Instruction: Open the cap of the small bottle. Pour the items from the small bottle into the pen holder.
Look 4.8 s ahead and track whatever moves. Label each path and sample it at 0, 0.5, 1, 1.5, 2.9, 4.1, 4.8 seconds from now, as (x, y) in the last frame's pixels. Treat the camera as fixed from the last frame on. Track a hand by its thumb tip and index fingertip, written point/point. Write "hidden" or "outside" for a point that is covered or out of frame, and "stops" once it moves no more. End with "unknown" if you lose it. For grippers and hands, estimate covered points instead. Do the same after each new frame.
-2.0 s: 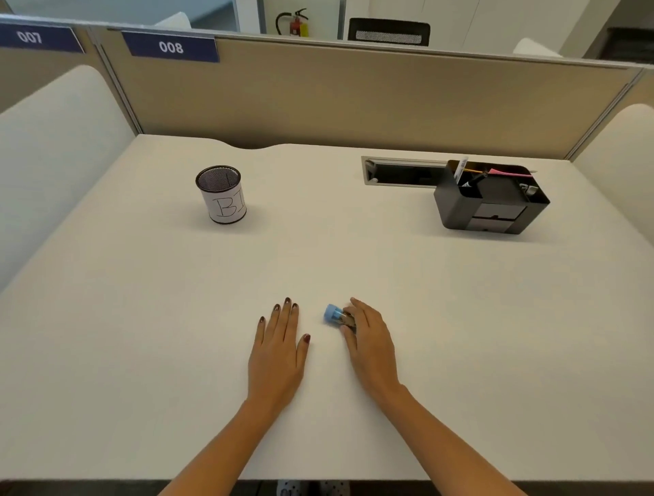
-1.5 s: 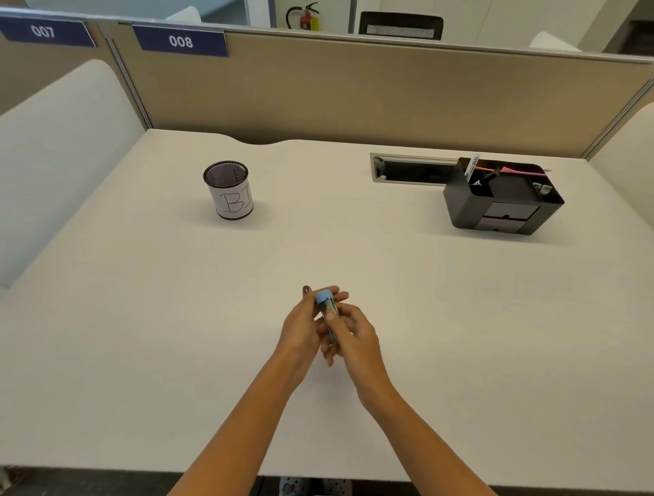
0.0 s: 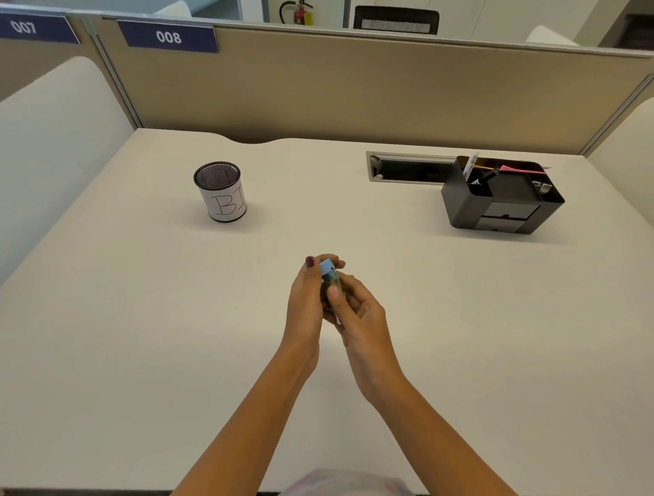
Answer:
small clear blue bottle: (334, 287) (327, 278) (341, 285) (368, 289) (306, 231) (236, 152) (235, 150)
blue bottle cap: (327, 267) (317, 249) (300, 257) (324, 331) (293, 341) stops
left hand: (315, 257)/(345, 263) (302, 238)/(331, 240) (288, 249)/(311, 246) (335, 336)/(328, 320) (251, 277)/(240, 259) (239, 201)/(205, 184) (239, 200)/(204, 185)
right hand: (330, 288)/(325, 272) (322, 284)/(323, 266) (337, 287)/(338, 270) (369, 290)/(363, 279) (309, 239)/(310, 235) (243, 146)/(260, 140) (241, 144)/(256, 137)

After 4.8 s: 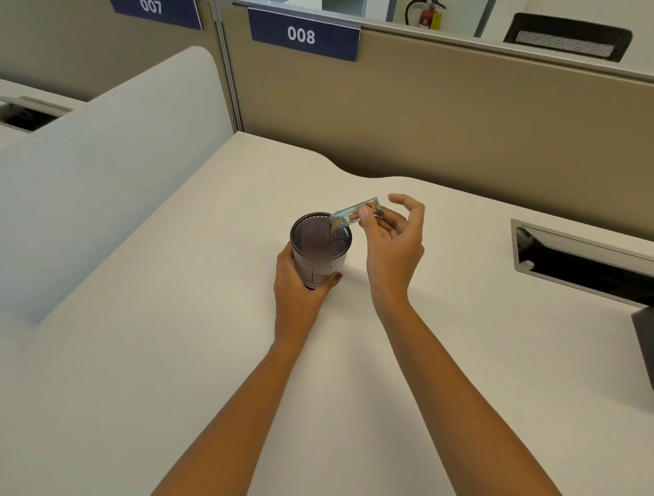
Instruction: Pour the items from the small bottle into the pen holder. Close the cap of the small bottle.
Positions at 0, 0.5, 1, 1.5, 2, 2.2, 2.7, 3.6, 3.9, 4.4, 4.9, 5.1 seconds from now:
small clear blue bottle: (356, 212) (353, 214) (352, 216) (349, 219) (388, 242) (423, 291) (493, 471) outside outside outside outside outside
left hand: (339, 272)/(300, 239) (339, 272)/(300, 238) (339, 272)/(300, 239) (340, 273)/(300, 239) (338, 284)/(286, 243) (331, 314)/(283, 279) outside/(376, 484) outside outside outside outside outside
right hand: (367, 206)/(390, 198) (363, 209)/(392, 198) (362, 210)/(384, 201) (357, 215)/(375, 206) (404, 239)/(430, 242) (442, 293)/(467, 295) (515, 487)/(546, 483) outside outside outside outside outside

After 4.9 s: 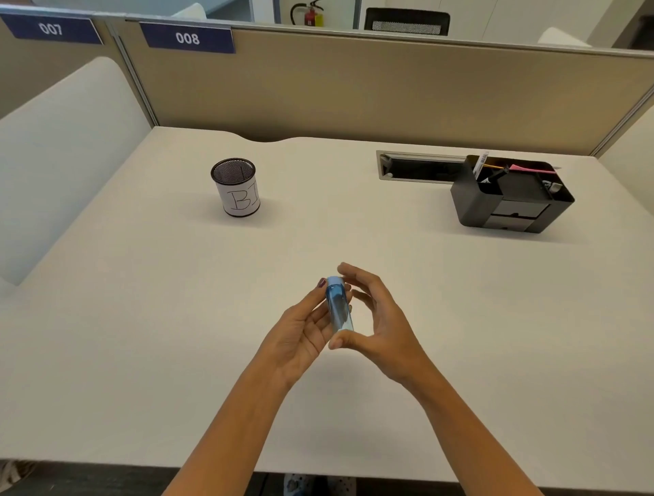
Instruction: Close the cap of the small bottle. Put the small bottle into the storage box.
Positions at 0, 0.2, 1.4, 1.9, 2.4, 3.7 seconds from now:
small clear blue bottle: (340, 310) (339, 310) (344, 299) (436, 261) (538, 198) (542, 184)
blue bottle cap: (335, 282) (336, 282) (334, 280) (435, 243) (537, 183) (535, 171)
left hand: (328, 284)/(343, 283) (331, 283)/(345, 283) (327, 285)/(331, 273) (373, 269)/(374, 253) (471, 222)/(467, 192) (490, 222)/(485, 187)
right hand: (323, 338)/(340, 271) (320, 346)/(336, 277) (343, 317)/(351, 296) (439, 271)/(445, 267) (541, 208)/(551, 205) (541, 186)/(555, 182)

